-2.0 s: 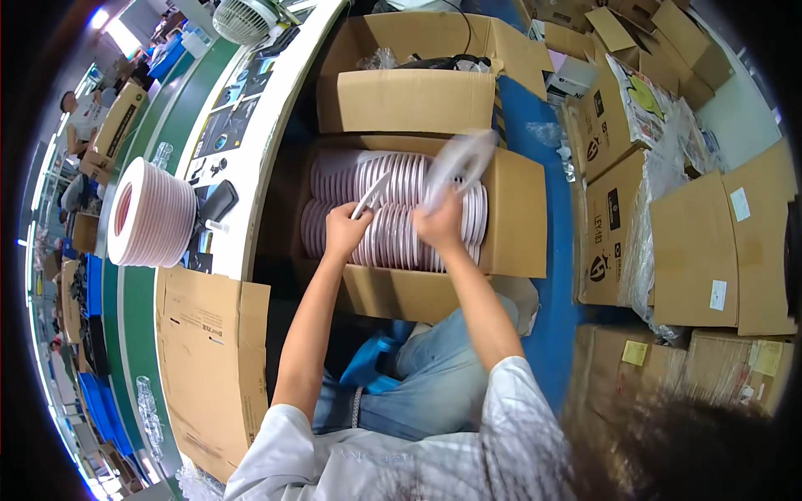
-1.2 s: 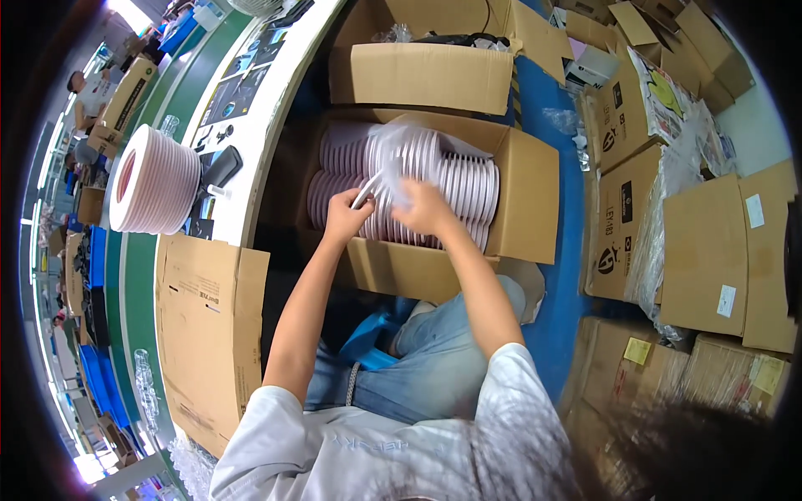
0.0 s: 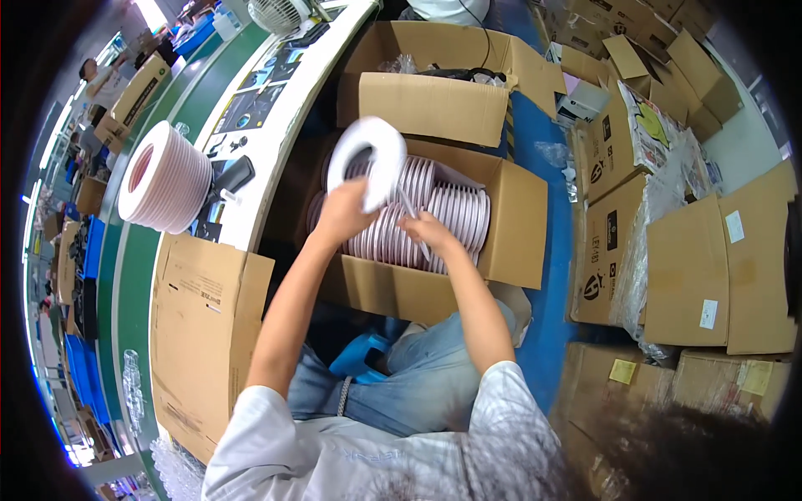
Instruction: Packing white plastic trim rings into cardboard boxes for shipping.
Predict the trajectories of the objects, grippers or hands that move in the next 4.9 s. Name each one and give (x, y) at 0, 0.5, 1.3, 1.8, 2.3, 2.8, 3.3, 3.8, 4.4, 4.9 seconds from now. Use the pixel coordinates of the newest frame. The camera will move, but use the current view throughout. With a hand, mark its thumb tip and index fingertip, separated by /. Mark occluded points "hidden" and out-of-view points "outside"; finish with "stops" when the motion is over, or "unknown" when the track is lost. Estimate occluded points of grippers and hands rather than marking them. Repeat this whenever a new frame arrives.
white plastic trim ring: (367, 163) (373, 168) (377, 186) (354, 224) (373, 209) (388, 222) (388, 199) (148, 103) (146, 164) (139, 160)
white plastic trim ring: (415, 223) (415, 231) (410, 229) (411, 185) (373, 207) (388, 222) (388, 199) (156, 101) (149, 165) hidden
left hand: (372, 204)/(371, 190) (374, 200)/(370, 187) (366, 213)/(364, 211) (343, 218)/(354, 220) (346, 219)/(356, 210) (369, 235)/(389, 221) (366, 198)/(357, 166) (137, 108)/(135, 103) (144, 180)/(141, 173) (186, 72)/(188, 55)
right hand: (405, 223)/(409, 232) (406, 220)/(409, 230) (404, 220)/(399, 231) (435, 197)/(416, 187) (410, 213)/(416, 210) (400, 214)/(414, 186) (412, 201)/(424, 181) (406, 201)/(394, 198) (399, 217)/(390, 217) (422, 210)/(423, 212)

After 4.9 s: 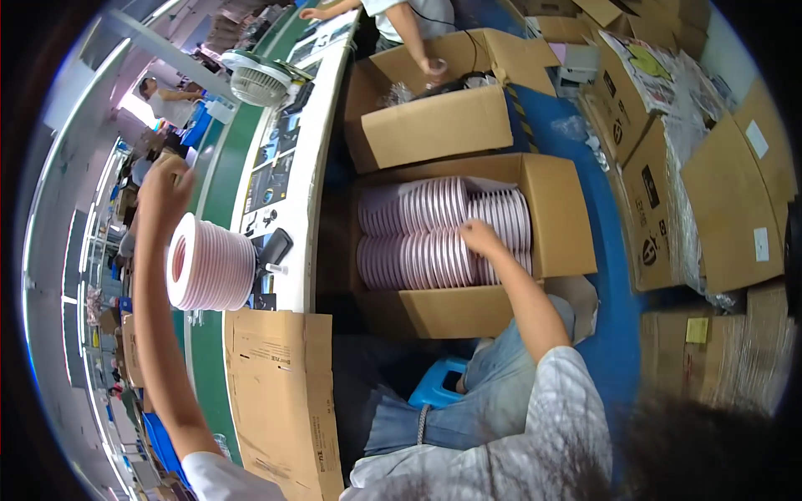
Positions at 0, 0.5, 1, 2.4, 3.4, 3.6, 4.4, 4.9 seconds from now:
white plastic trim ring: hidden hidden hidden (416, 253) (415, 240) (420, 243) (410, 250) (400, 257)
white plastic trim ring: hidden hidden hidden (453, 250) (457, 246) (459, 246) (459, 232) (465, 207)
left hand: (198, 173)/(193, 158) (473, 271)/(473, 265) (469, 274)/(468, 266) (388, 259)/(397, 253) (405, 246)/(410, 241) (414, 256)/(417, 249) (410, 256)/(411, 254) (401, 261)/(400, 259)
right hand: (464, 229)/(466, 230) (495, 223)/(499, 212) (497, 202)/(494, 203) (453, 230)/(451, 233) (454, 226)/(451, 230) (458, 227)/(455, 230) (472, 214)/(464, 213) (462, 219)/(461, 203)

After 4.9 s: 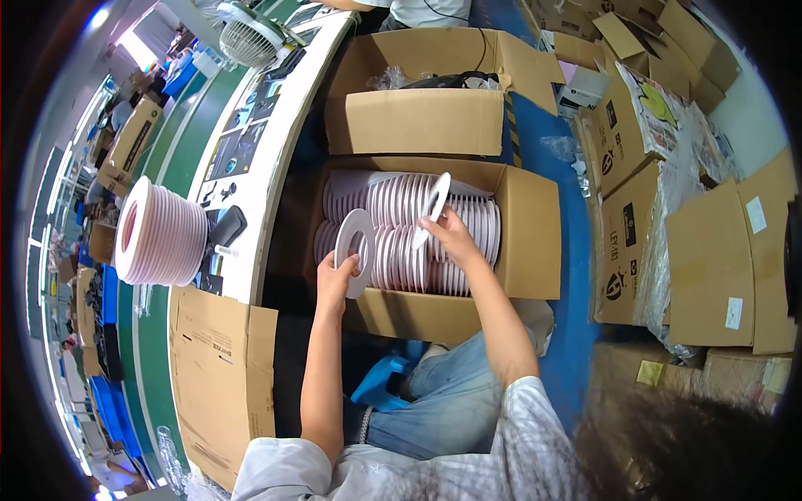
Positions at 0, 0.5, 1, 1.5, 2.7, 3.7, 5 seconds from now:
white plastic trim ring: (355, 253) (360, 254) (368, 255) (368, 254) (390, 228) (380, 237) (370, 243)
white plastic trim ring: (432, 210) (432, 205) (439, 210) (454, 202) (422, 225) (466, 195) (412, 241)
left hand: (355, 258)/(355, 255) (361, 260)/(360, 258) (367, 262)/(367, 257) (367, 261)/(367, 255) (391, 242)/(385, 235) (380, 252)/(374, 247) (375, 253)/(370, 245)
right hand: (426, 224)/(429, 205) (434, 226)/(437, 199) (449, 217)/(442, 210) (455, 208)/(450, 207) (431, 237)/(435, 239) (433, 232)/(438, 232) (406, 268)/(409, 257)

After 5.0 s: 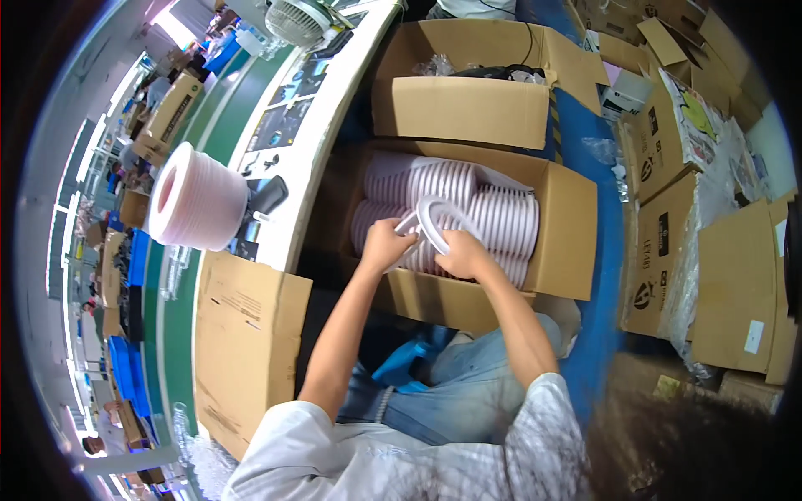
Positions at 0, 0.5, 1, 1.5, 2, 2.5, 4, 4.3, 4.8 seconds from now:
white plastic trim ring: (407, 225) (369, 176) (387, 202) (408, 205) (429, 220) (429, 216) (158, 191) (167, 188) (162, 194)
white plastic trim ring: (449, 227) (464, 193) (424, 198) (408, 206) (430, 222) (430, 217) (165, 189) (169, 188) hidden
left hand: (411, 235)/(407, 227) (359, 183)/(351, 171) (359, 197)/(370, 195) (383, 210)/(381, 204) (413, 229)/(414, 214) (414, 218)/(396, 184) (160, 196)/(146, 165) (163, 200)/(158, 167) (137, 167)/(119, 146)
right hand: (441, 253)/(445, 242) (473, 202)/(466, 198) (440, 226)/(431, 217) (439, 219)/(444, 208) (443, 220)/(448, 206) (449, 216)/(458, 202) (446, 222)/(445, 224) (470, 233)/(470, 240) (444, 245)/(452, 242)

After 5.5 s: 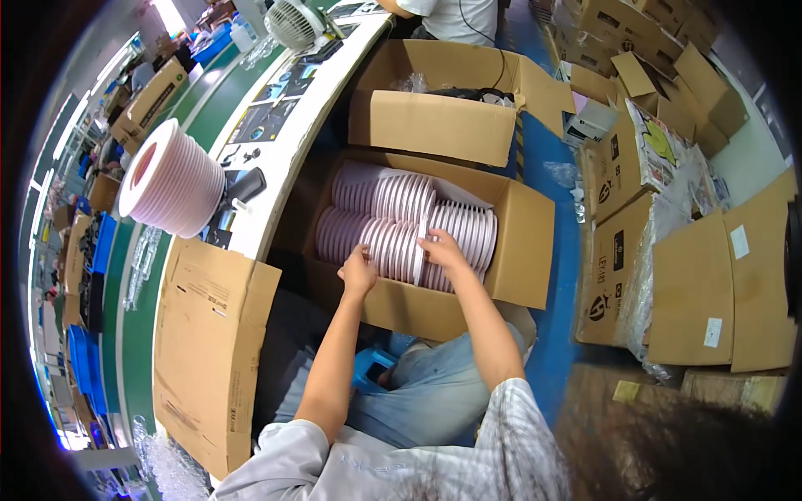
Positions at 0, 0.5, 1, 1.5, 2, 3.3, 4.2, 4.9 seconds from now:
white plastic trim ring: (420, 249) (420, 256) (397, 259) (387, 251) (380, 252) (368, 248) (365, 240) (390, 230)
white plastic trim ring: (422, 249) (423, 254) (435, 244) (441, 234) (434, 231) (429, 226) (436, 215) (429, 210)
left hand: (376, 252)/(372, 259) (422, 261)/(419, 254) (371, 251)/(382, 251) (382, 243)/(395, 247) (372, 242)/(388, 244) (373, 246)/(373, 255) (366, 242)/(367, 244) (389, 236)/(384, 235)
right hand: (417, 239)/(426, 235) (424, 239)/(429, 236) (443, 224)/(439, 226) (459, 219)/(450, 216) (451, 219)/(443, 216) (452, 226)/(440, 216) (443, 214)/(442, 214) (434, 234)/(432, 225)

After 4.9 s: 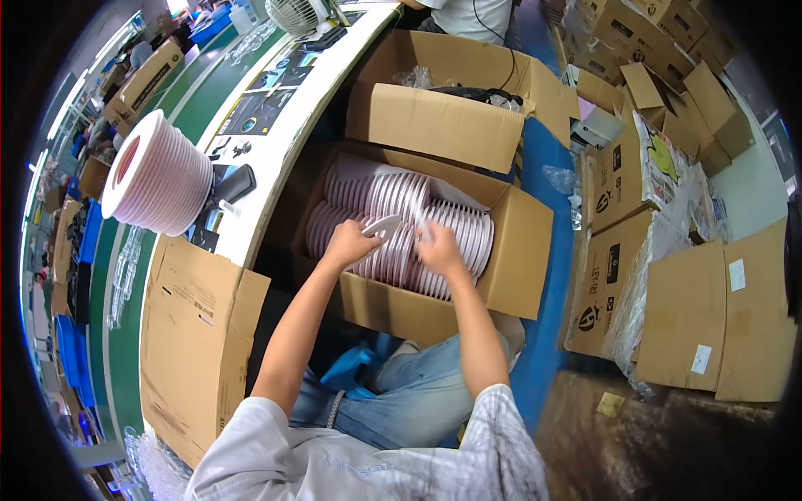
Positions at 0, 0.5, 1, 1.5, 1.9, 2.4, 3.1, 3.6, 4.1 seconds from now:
white plastic trim ring: (377, 232) (374, 239) (378, 237) (388, 232) (365, 194) (345, 204) (379, 228) (411, 224) (249, 62)
white plastic trim ring: (420, 213) (401, 231) (450, 199) (423, 266) (419, 250) (414, 241) (379, 228) (411, 224) (249, 62)
left hand: (376, 238)/(370, 236) (376, 247)/(369, 246) (376, 241)/(368, 242) (374, 247)/(372, 239) (380, 231)/(370, 229) (357, 225)/(350, 229) (358, 238)/(366, 229) (396, 230)/(375, 194) (201, 51)/(190, 38)
right hand: (424, 239)/(422, 229) (416, 247)/(413, 242) (424, 241)/(429, 235) (405, 254)/(406, 258) (411, 253)/(415, 256) (427, 242)/(413, 242) (404, 237)/(428, 209) (426, 225)/(432, 215) (422, 225)/(423, 210)

